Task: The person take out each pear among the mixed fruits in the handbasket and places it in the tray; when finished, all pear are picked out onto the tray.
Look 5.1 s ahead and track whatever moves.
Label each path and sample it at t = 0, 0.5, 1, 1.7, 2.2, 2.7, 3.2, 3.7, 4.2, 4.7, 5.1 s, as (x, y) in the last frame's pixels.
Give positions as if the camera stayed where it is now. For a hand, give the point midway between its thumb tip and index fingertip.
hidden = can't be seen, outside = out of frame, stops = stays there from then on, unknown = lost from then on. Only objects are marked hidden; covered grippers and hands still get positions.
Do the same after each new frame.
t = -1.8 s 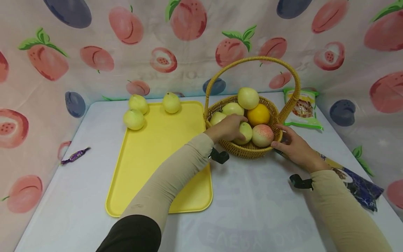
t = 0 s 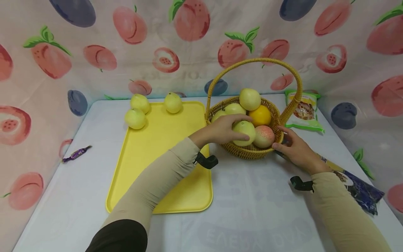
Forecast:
pale yellow pear: (244, 133) (231, 130) (218, 128) (192, 130) (185, 132) (181, 132) (178, 126) (174, 120) (173, 118) stops
left hand: (252, 129) (240, 125) (225, 123) (199, 125) (191, 126) (187, 126) (184, 120) (180, 114) (177, 111) stops

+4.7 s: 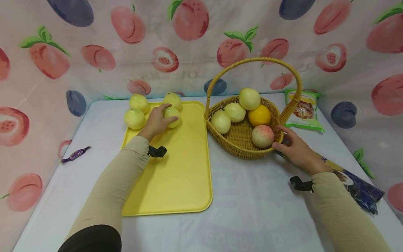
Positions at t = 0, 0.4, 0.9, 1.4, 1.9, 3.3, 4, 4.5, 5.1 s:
pale yellow pear: (220, 122) (220, 122) (220, 122) (220, 122) (222, 121) (228, 127) (227, 127) (230, 128) (234, 129)
left hand: (176, 111) (175, 111) (174, 109) (200, 114) (234, 121) (236, 120) (233, 123) (239, 127) (242, 129)

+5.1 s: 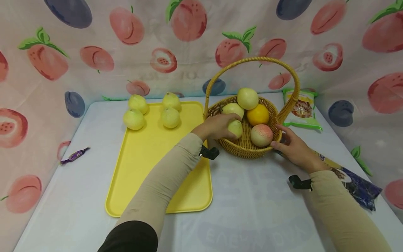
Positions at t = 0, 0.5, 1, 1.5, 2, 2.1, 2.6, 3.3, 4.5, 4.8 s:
pale yellow pear: (233, 129) (237, 125) (236, 123) (222, 125) (204, 126) (201, 127) (181, 129) (158, 130) (132, 136) (131, 136)
left hand: (241, 129) (243, 123) (242, 120) (228, 122) (210, 124) (206, 124) (186, 126) (163, 125) (136, 130) (135, 130)

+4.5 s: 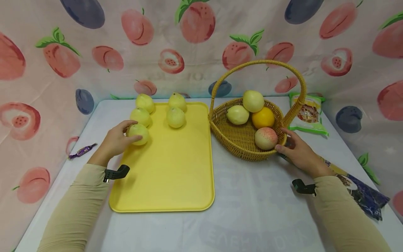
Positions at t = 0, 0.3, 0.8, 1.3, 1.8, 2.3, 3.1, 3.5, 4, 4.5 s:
left hand: (142, 129) (141, 129) (139, 127) (138, 126) (144, 121) (181, 126) (238, 127) (253, 109) (256, 98) (257, 99)

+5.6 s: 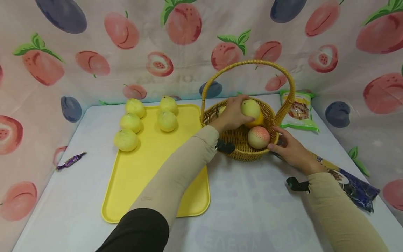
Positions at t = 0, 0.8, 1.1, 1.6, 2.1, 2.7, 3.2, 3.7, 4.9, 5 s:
pale yellow pear: (250, 111) (244, 123) (236, 129) (214, 138) (182, 142) (158, 145) (157, 143) (162, 138) (168, 136) (168, 136)
left hand: (253, 108) (250, 119) (242, 127) (219, 135) (186, 139) (161, 142) (159, 139) (163, 135) (171, 134) (171, 134)

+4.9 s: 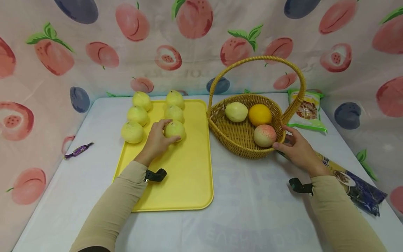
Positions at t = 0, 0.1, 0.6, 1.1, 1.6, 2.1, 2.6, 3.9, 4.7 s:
pale yellow pear: (236, 112) (236, 112) (236, 112) (236, 112) (236, 112) (238, 112) (238, 112) (241, 115) (243, 122)
left hand: (177, 129) (177, 129) (180, 123) (214, 134) (240, 124) (246, 110) (244, 108) (244, 117) (247, 123)

